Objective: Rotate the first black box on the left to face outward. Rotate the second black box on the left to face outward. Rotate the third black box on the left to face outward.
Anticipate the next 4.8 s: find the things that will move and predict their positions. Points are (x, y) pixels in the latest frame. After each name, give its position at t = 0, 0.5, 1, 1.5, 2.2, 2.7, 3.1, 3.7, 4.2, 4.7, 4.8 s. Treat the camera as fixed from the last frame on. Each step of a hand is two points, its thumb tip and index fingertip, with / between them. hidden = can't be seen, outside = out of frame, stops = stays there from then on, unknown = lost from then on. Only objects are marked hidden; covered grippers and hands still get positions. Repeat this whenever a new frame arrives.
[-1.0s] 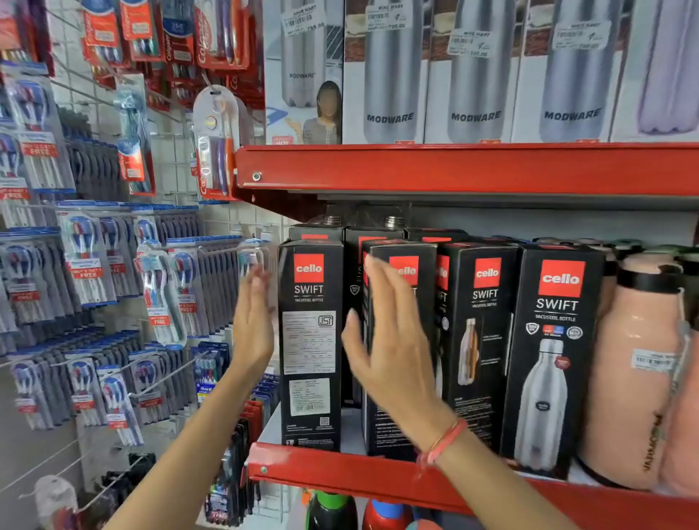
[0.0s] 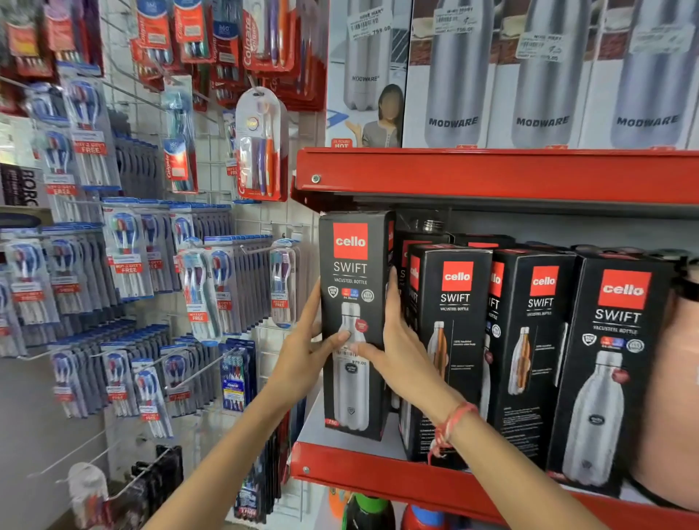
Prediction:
black Cello Swift bottle box: (355, 326) (363, 345) stops
black Cello Swift bottle box: (448, 352) (448, 352) (443, 349) (454, 334) (443, 345) stops
black Cello Swift bottle box: (528, 355) (528, 355) (528, 355) (528, 355) (528, 355) (528, 355) (526, 356) (530, 361) (572, 348) (547, 350) (546, 349)
left hand: (345, 334)/(321, 279) (356, 353)/(337, 299) (381, 340)/(381, 315) (416, 361)/(396, 314) (430, 364)/(407, 312) (423, 360)/(409, 312) (479, 368)/(483, 329) (492, 390)/(486, 356) (556, 400)/(501, 314) (547, 383)/(495, 288) (535, 376)/(493, 286)
right hand: (349, 339)/(394, 266) (373, 348)/(401, 291) (405, 366)/(467, 315) (430, 356)/(511, 284) (451, 355)/(480, 293) (519, 345)/(547, 309) (488, 340)/(567, 314) (489, 334)/(564, 322) (573, 325)/(645, 268) (550, 297)/(566, 256) (550, 295)/(558, 262)

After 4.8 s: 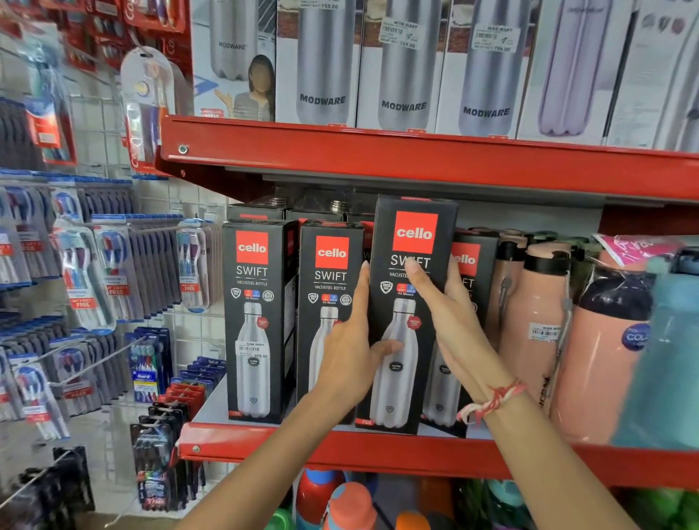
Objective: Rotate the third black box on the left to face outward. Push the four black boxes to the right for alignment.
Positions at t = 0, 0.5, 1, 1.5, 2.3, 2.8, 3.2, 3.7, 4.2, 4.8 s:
black Cello Swift bottle box: (258, 322) (258, 322) (258, 322) (257, 320) (245, 322) stops
black Cello Swift bottle box: (328, 319) (328, 319) (328, 319) (328, 319) (328, 319) (327, 323) (322, 326) stops
black Cello Swift bottle box: (405, 315) (407, 315) (396, 324) (398, 325) (398, 325) (398, 325) (398, 325) (398, 325) (399, 325) (392, 330)
left hand: (398, 340)/(362, 260) (392, 338)/(365, 268) (364, 332)/(359, 286) (232, 328)/(226, 302) (185, 369)/(205, 340) (278, 372)/(291, 353) (279, 371)/(292, 373) (269, 375)/(304, 399) (362, 366)/(372, 369) (363, 383)/(360, 408)
right hand: (405, 266)/(421, 237) (409, 273)/(425, 253) (399, 296)/(436, 264) (257, 355)/(281, 315) (225, 402)/(277, 340) (323, 378)/(355, 356) (325, 369)/(350, 360) (320, 381)/(345, 366) (407, 377)/(427, 361) (407, 384)/(405, 375)

